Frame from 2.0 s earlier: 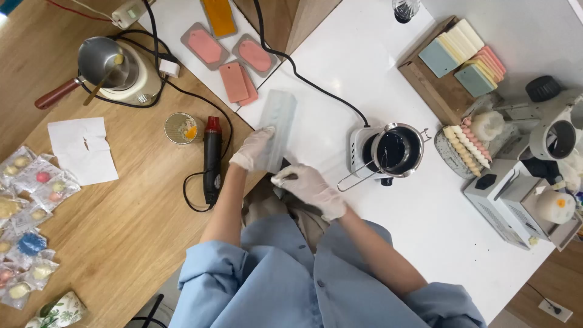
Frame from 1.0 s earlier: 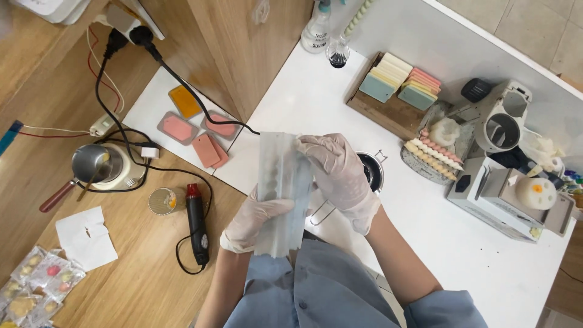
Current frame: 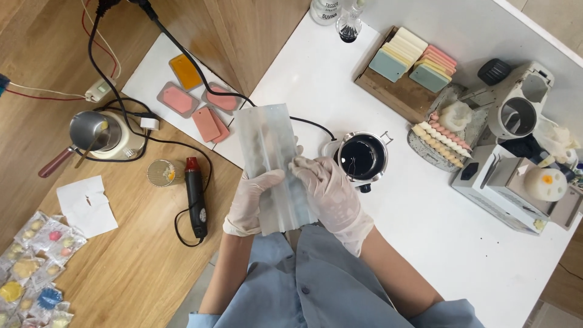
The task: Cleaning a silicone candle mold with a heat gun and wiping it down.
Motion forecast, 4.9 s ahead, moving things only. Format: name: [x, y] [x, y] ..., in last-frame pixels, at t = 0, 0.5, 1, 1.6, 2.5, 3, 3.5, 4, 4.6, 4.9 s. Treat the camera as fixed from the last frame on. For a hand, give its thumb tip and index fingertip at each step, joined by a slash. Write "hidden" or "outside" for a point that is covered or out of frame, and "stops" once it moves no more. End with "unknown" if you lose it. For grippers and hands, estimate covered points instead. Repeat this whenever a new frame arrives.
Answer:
translucent silicone candle mold: [275, 169] [247, 155] [231, 161] [242, 144] [230, 127] [213, 187] [298, 174] [408, 179] [438, 190] [434, 190]
crumpled white tissue: [294, 165] [286, 215] [312, 172] [279, 184] [332, 172] [290, 183] [357, 124] [475, 131] [480, 154] [553, 138]
left hand: [282, 176]/[269, 129] [251, 164]/[245, 119] [183, 161]/[225, 136] [233, 145]/[252, 112] [192, 131]/[230, 92] [231, 182]/[207, 157] [273, 162]/[316, 149] [432, 169]/[450, 127] [461, 131]/[493, 129] [456, 136]/[487, 146]
right hand: [307, 178]/[295, 163] [299, 221]/[288, 213] [320, 176]/[314, 164] [285, 196]/[279, 186] [342, 173]/[334, 161] [298, 185]/[291, 177] [354, 134]/[357, 126] [443, 149]/[472, 131] [472, 167]/[491, 151] [523, 150]/[558, 143]

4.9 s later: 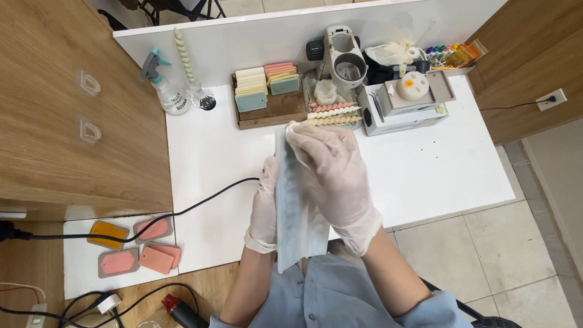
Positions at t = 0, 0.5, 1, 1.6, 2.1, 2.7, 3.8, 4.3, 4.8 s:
translucent silicone candle mold: [299, 200] [297, 210] [288, 213] [285, 201] [283, 211] [284, 212] [272, 185] [276, 206] [273, 208]
crumpled white tissue: [292, 131] [274, 164] [270, 179] [275, 175] [282, 174] [295, 185] [266, 179] [285, 184] [261, 195]
left hand: [269, 159]/[300, 139] [262, 163]/[286, 136] [254, 169]/[273, 140] [257, 176]/[274, 142] [238, 175]/[269, 140] [239, 167]/[273, 138] [234, 171]/[255, 135] [228, 175]/[255, 138] [228, 172]/[249, 137]
right hand: [291, 148]/[293, 136] [287, 177]/[277, 165] [281, 184]/[275, 171] [282, 195]/[279, 172] [296, 183]/[289, 167] [299, 193]/[289, 183] [272, 190]/[270, 178] [284, 187]/[277, 183] [268, 200]/[268, 188]

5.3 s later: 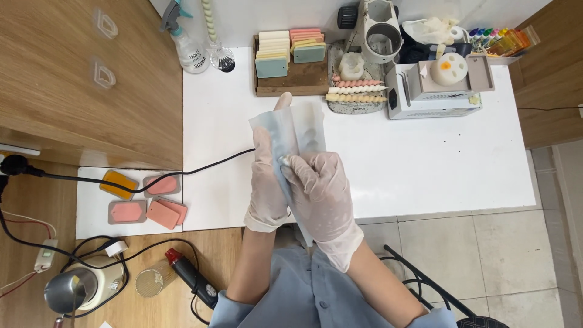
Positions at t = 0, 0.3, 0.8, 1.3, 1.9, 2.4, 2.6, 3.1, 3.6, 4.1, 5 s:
translucent silicone candle mold: [291, 159] [291, 171] [292, 178] [290, 178] [301, 148] [299, 135] [305, 136] [311, 128] [296, 140] [296, 134] [293, 141]
crumpled white tissue: [286, 161] [300, 165] [288, 173] [281, 168] [329, 151] [342, 142] [342, 146] [308, 150] [311, 155] [293, 155] [321, 145]
left hand: [253, 126]/[284, 96] [252, 123]/[287, 96] [256, 124]/[289, 99] [258, 119]/[290, 97] [254, 133]/[290, 123] [260, 130]/[309, 114] [266, 133]/[315, 116] [280, 140]/[333, 130] [256, 135]/[334, 124] [258, 132]/[329, 145] [259, 126]/[321, 118]
right hand: [290, 169]/[294, 158] [295, 177]/[294, 167] [292, 176]/[287, 168] [286, 174]/[285, 160] [333, 153]/[325, 151] [344, 145]/[356, 108] [330, 149]/[349, 137] [310, 158]/[309, 136] [311, 160]/[301, 154] [299, 156]/[297, 143] [319, 158]/[324, 135]

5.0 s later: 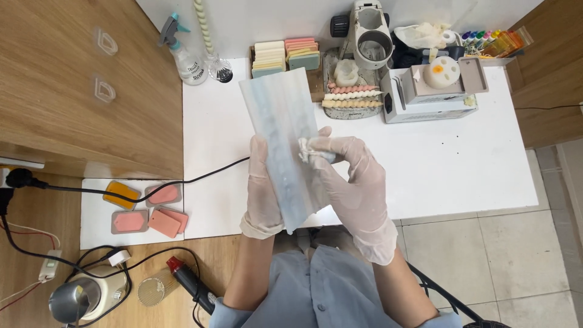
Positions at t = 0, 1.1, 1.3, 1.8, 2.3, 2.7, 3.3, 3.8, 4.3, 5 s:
translucent silicone candle mold: [286, 149] [292, 146] [284, 149] [285, 146] [282, 147] [280, 157] [286, 146] [280, 134] [281, 135] [295, 132]
crumpled white tissue: [312, 151] [292, 175] [315, 165] [283, 174] [285, 174] [310, 177] [304, 166] [285, 174] [287, 169] [298, 170]
left hand: [252, 135]/[313, 125] [276, 141]/[310, 123] [257, 136]/[303, 115] [253, 138]/[298, 112] [250, 136]/[287, 109] [246, 135]/[296, 117] [254, 135]/[295, 117] [263, 148]/[271, 113] [258, 148]/[275, 114] [269, 150]/[288, 109]
right hand: [312, 164]/[316, 142] [297, 176]/[295, 172] [317, 163]/[308, 162] [290, 178]/[288, 169] [283, 181]/[285, 166] [312, 183]/[302, 182] [314, 166]/[306, 158] [287, 178]/[284, 163] [293, 174]/[295, 159] [295, 180]/[296, 167]

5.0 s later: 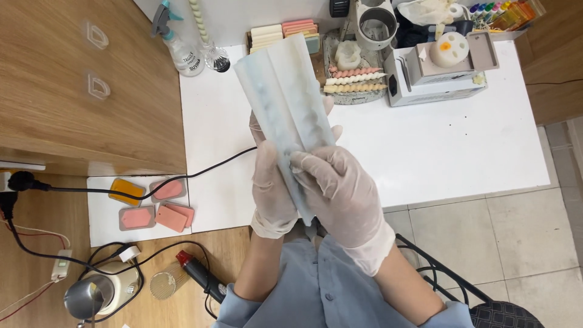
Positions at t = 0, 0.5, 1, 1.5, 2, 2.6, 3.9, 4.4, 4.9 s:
translucent silicone candle mold: [291, 123] [280, 129] [261, 123] [289, 88] [288, 77] [266, 62] [239, 63] [245, 85] [191, 86]
crumpled white tissue: [296, 162] [290, 173] [315, 151] [325, 115] [321, 130] [292, 118] [281, 125] [283, 140] [304, 155]
left hand: [264, 143]/[284, 99] [261, 140]/[292, 117] [224, 123]/[272, 89] [257, 113]/[292, 88] [278, 109]/[328, 86] [245, 98]/[285, 64] [212, 83]/[263, 49] [211, 94]/[255, 63] [158, 121]/[205, 74]
right hand: [294, 173]/[295, 160] [299, 176]/[293, 172] [317, 163]/[315, 148] [328, 122]/[326, 112] [320, 132]/[316, 125] [296, 124]/[294, 112] [284, 132]/[280, 122] [286, 147]/[282, 138] [309, 163]/[303, 164]

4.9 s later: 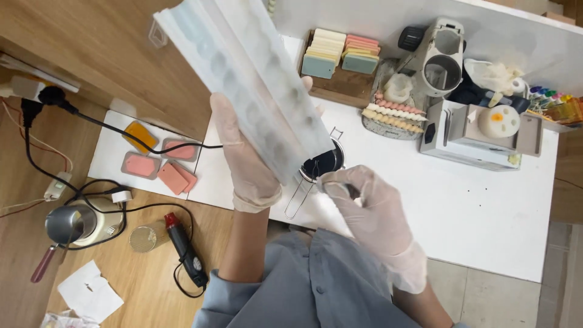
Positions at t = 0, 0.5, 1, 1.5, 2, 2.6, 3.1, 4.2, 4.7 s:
translucent silicone candle mold: [252, 84] [290, 99] [361, 90] [366, 103] [332, 91] [328, 99] [338, 105] [342, 111] [319, 114]
crumpled white tissue: [328, 183] [321, 183] [402, 199] [368, 212] [395, 212] [350, 188] [345, 170] [339, 199] [328, 236]
left hand: [209, 107]/[269, 76] [252, 116]/[303, 78] [313, 98]/[374, 68] [321, 93]/[359, 72] [284, 94]/[346, 66] [293, 108]/[337, 82] [305, 109]/[353, 81] [311, 108]/[343, 86] [288, 105]/[323, 73]
right hand: [331, 193]/[324, 190] [325, 189]/[326, 174] [397, 205]/[414, 193] [368, 228]/[371, 213] [398, 221]/[404, 188] [352, 193]/[355, 176] [347, 175]/[352, 157] [342, 212]/[344, 185] [338, 245]/[329, 225]

